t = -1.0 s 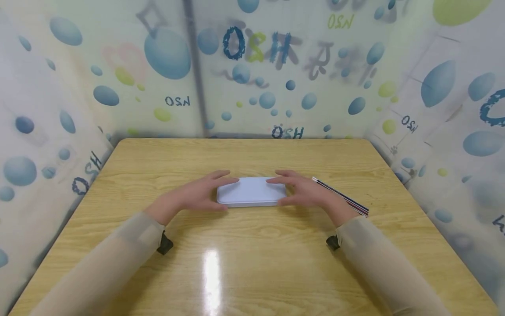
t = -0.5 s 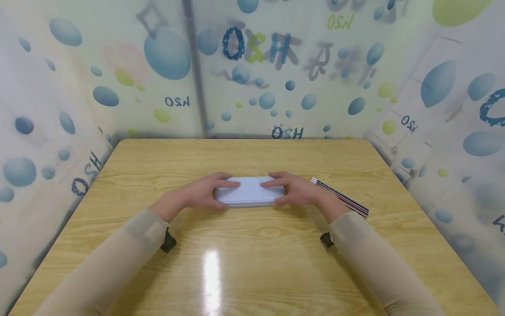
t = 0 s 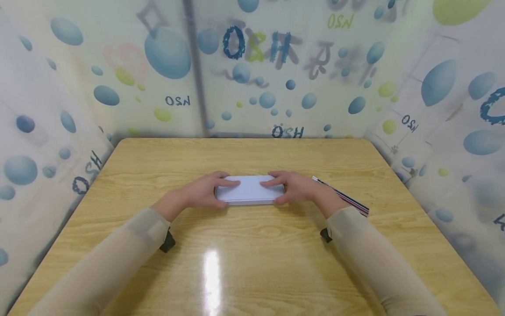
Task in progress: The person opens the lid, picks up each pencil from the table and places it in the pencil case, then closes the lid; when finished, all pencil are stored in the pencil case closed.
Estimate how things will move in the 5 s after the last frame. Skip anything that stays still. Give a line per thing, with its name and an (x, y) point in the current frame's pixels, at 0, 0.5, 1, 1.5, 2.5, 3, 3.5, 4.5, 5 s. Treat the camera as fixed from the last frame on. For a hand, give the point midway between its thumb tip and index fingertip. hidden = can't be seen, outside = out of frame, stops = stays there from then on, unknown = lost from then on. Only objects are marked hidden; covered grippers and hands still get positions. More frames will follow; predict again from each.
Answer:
left hand: (228, 194) (229, 194) (229, 194) (229, 194) (221, 192) (219, 183) (218, 174) (219, 167) (216, 158)
right hand: (263, 193) (264, 192) (264, 193) (262, 192) (264, 189) (275, 184) (278, 191) (272, 196) (272, 197)

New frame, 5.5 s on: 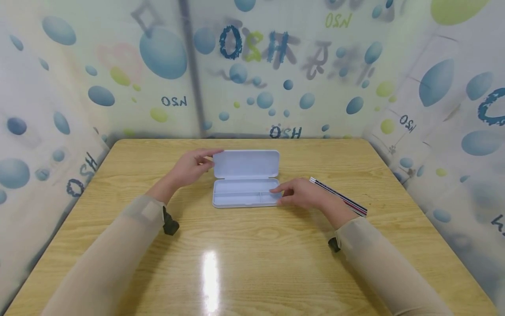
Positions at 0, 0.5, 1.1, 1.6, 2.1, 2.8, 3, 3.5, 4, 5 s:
left hand: (214, 158) (216, 159) (215, 167) (215, 168) (216, 184) (216, 191) stops
right hand: (270, 198) (270, 198) (270, 198) (270, 198) (270, 198) (270, 198) (270, 198) (270, 197) (273, 195) (332, 186)

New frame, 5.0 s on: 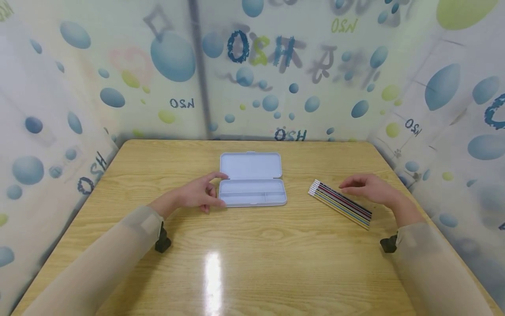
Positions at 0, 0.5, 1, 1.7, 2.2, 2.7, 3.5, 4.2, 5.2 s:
black pencil with white eraser: (343, 196) (343, 196) (343, 195) (344, 194) (345, 193) (347, 190) (336, 178) (306, 178) (275, 179)
right hand: (337, 188) (339, 191) (337, 193) (338, 190) (338, 191) (339, 190) (330, 178) (299, 178) (269, 181)

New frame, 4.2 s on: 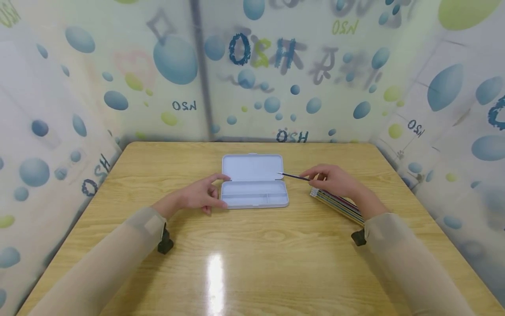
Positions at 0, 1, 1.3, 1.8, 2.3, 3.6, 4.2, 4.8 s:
black pencil with white eraser: (308, 179) (277, 180) (272, 181) (265, 184) (256, 189) hidden hidden hidden
right hand: (301, 180) (271, 182) (267, 183) (260, 186) (253, 190) (262, 190) (300, 189) (334, 189)

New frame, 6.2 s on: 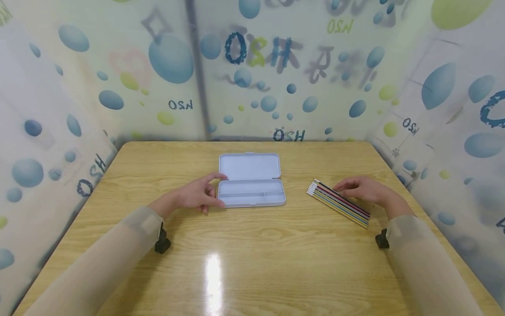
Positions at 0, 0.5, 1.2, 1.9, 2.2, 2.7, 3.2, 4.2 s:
dark striped pencil with white eraser: (342, 196) (341, 192) (341, 190) (341, 177) (329, 171) (299, 170) (275, 176) (253, 189)
right hand: (333, 192) (332, 188) (333, 189) (333, 176) (322, 171) (293, 170) (270, 176) (247, 188)

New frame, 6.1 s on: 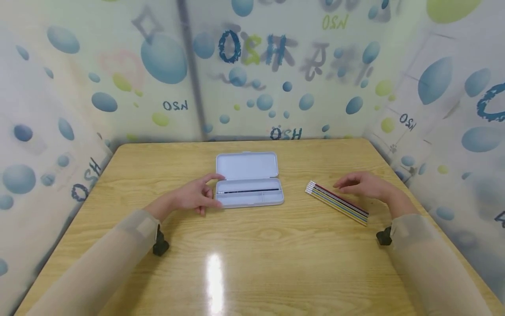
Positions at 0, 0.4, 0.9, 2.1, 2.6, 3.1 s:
red pencil with white eraser: (340, 197) (340, 197) (340, 195) (341, 194) (342, 190) (344, 184)

